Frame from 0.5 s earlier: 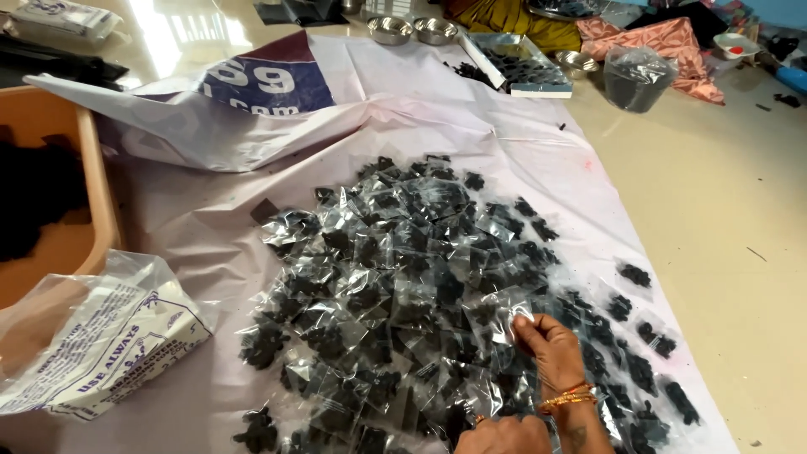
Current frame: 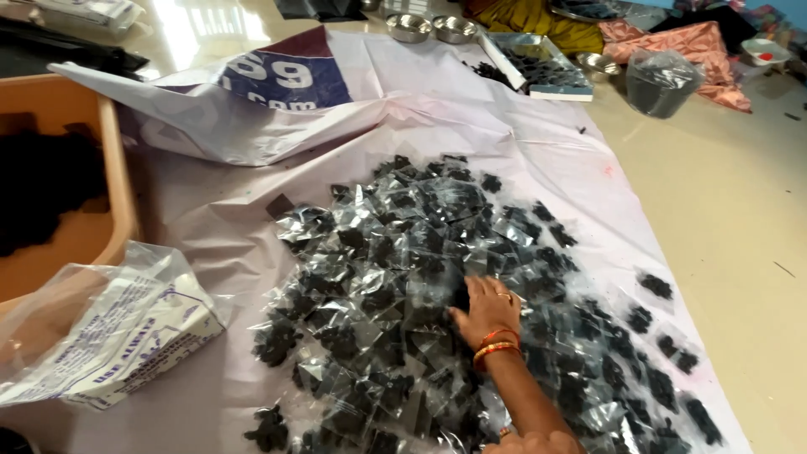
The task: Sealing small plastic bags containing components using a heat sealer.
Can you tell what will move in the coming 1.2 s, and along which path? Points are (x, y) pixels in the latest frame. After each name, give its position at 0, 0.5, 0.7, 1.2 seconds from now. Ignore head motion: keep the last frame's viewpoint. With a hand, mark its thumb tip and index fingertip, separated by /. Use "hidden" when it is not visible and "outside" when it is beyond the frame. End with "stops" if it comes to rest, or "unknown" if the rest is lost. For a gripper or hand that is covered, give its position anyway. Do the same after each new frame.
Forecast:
small clear plastic bag of black components: (469, 290) (525, 318) (539, 337) (570, 407)
right hand: (458, 307)/(473, 276) (529, 318)/(524, 318) (548, 337)/(541, 338) (582, 411)/(575, 405)

